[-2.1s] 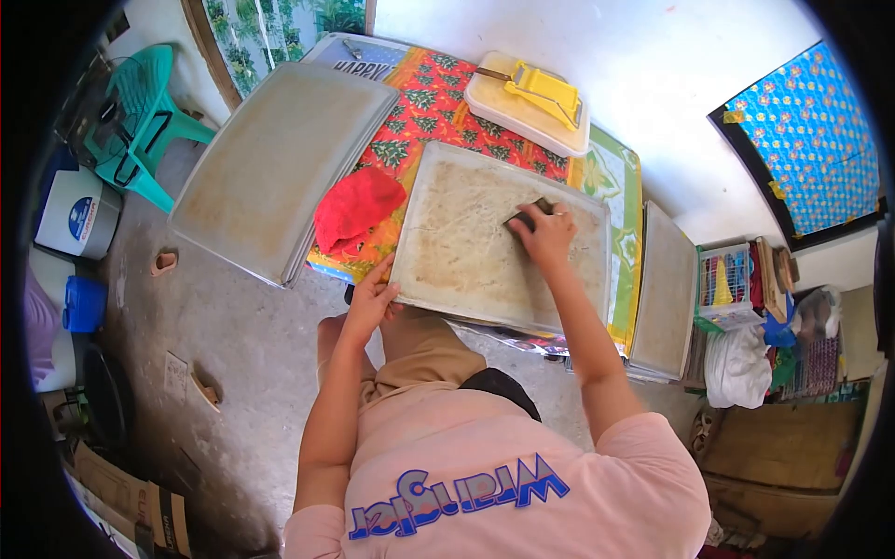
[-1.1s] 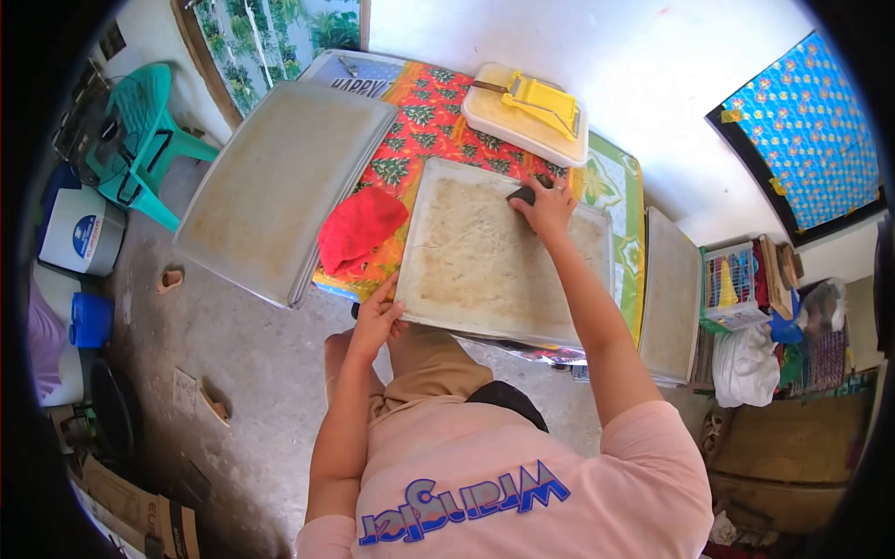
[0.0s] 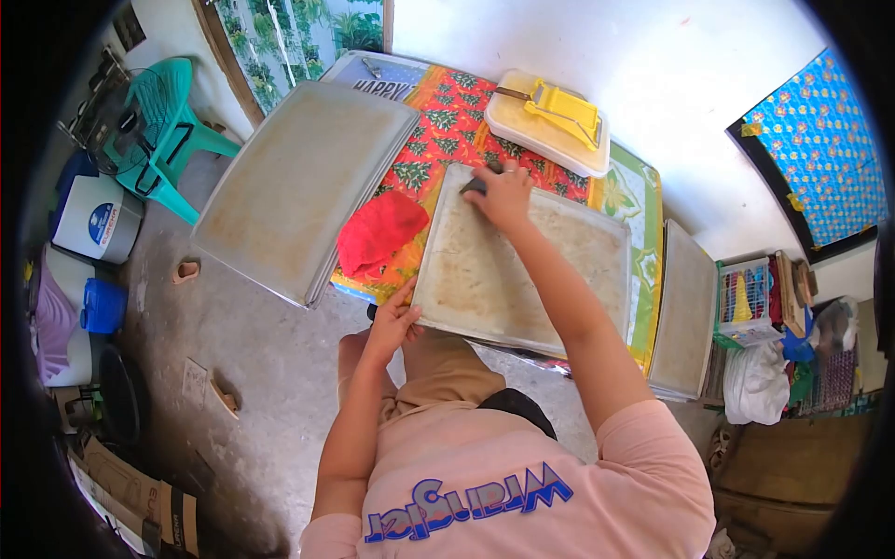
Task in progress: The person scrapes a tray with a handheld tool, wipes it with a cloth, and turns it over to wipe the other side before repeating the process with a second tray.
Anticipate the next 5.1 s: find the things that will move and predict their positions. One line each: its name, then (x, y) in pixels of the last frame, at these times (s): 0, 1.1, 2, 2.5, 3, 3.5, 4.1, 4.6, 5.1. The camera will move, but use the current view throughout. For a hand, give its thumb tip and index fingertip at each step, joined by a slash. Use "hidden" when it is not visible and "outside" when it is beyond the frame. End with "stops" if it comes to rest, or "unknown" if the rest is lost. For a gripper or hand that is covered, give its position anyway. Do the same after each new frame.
dark flat scraper: (482, 179) (471, 250) (553, 252) (564, 263) (556, 268) (539, 277) (543, 276) (510, 265) (499, 265)
right hand: (475, 193)/(483, 174) (463, 269)/(467, 242) (545, 263)/(555, 243) (551, 276)/(560, 255) (540, 290)/(545, 266) (531, 298)/(532, 273) (532, 297)/(533, 273) (494, 281)/(503, 260) (483, 285)/(490, 265)

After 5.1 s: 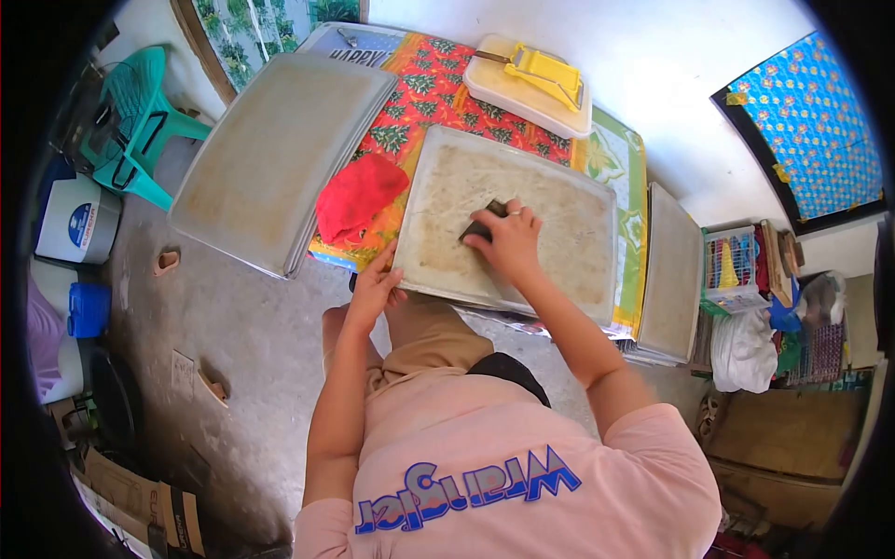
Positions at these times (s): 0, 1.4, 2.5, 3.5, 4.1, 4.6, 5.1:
dark flat scraper: (482, 224) (554, 178) (537, 161) (525, 172) (500, 165) (484, 173) (460, 203)
right hand: (467, 245)/(473, 224) (545, 185)/(560, 170) (520, 171)/(532, 152) (510, 172)/(528, 156) (489, 180)/(499, 158) (476, 190)/(483, 168) (452, 224)/(454, 195)

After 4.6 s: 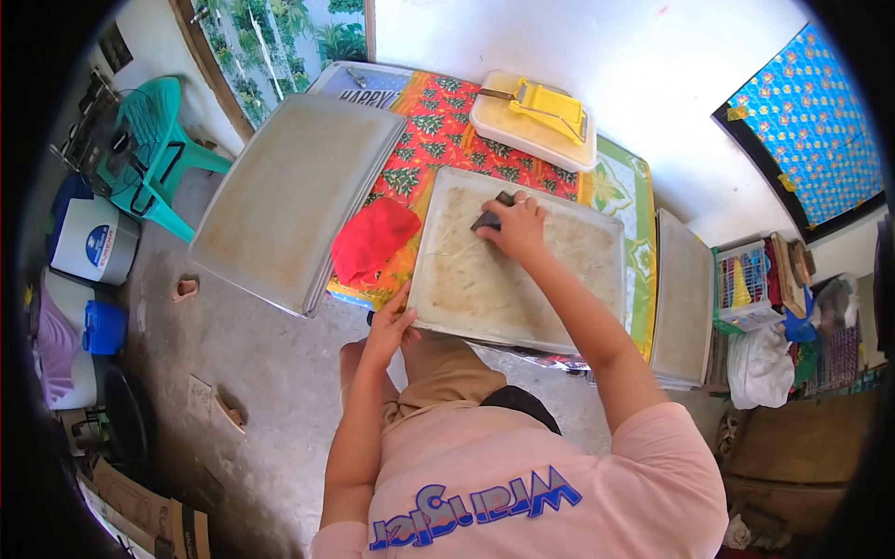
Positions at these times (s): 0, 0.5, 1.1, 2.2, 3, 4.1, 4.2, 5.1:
dark flat scraper: (492, 214) (470, 244) (461, 179) (457, 265) (459, 299) (556, 280) (545, 291) (532, 308)
right hand: (485, 230)/(491, 209) (463, 264)/(464, 236) (450, 197)/(458, 175) (454, 285)/(452, 260) (455, 324)/(451, 299) (547, 294)/(554, 272) (536, 303)/(541, 281) (525, 323)/(526, 300)

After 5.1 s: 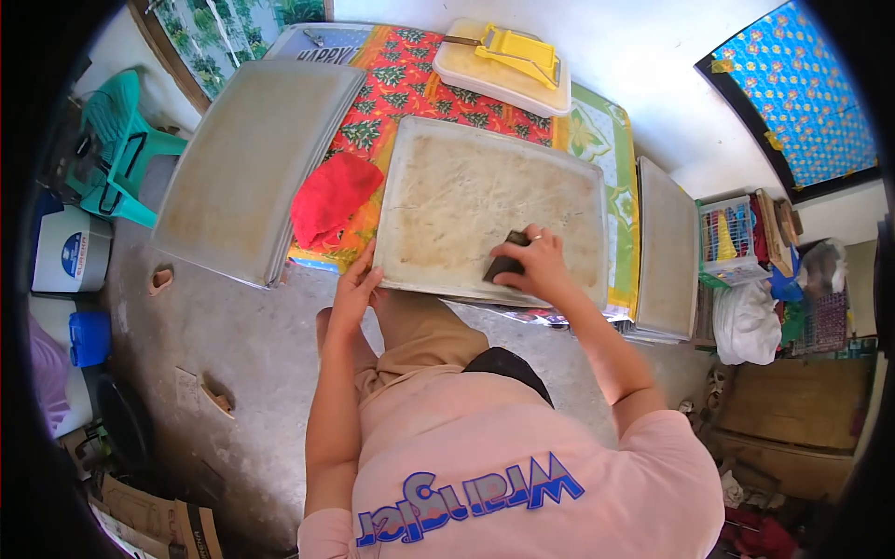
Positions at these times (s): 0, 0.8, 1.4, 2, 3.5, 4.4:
dark flat scraper: (508, 259) (567, 243) (581, 225) (593, 187) (574, 210) (527, 279)
right hand: (501, 276)/(500, 251) (559, 248)/(570, 228) (570, 227)/(585, 212) (585, 191)/(600, 178) (560, 219)/(572, 199) (519, 284)/(520, 258)

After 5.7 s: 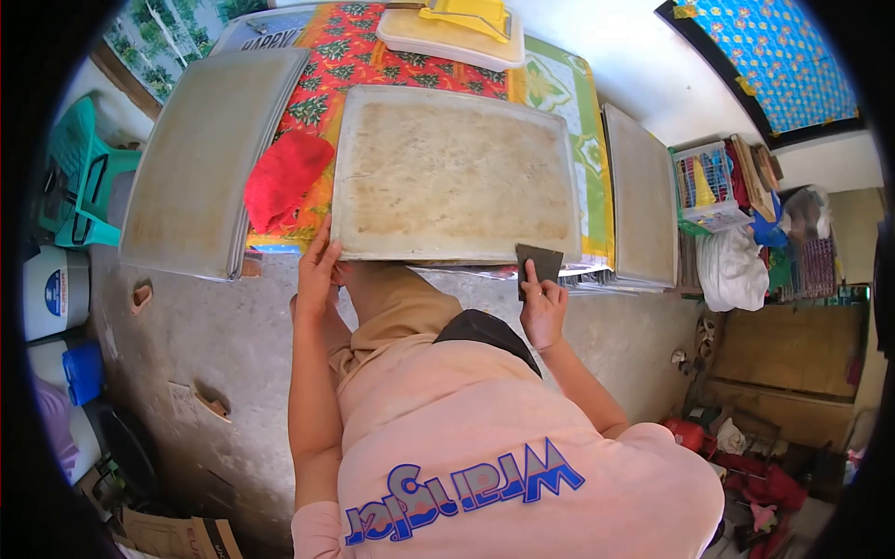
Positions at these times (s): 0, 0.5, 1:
dark flat scraper: (538, 267) (569, 307) (545, 244)
right hand: (527, 295)/(524, 288) (563, 311)/(560, 302) (552, 266)/(554, 259)

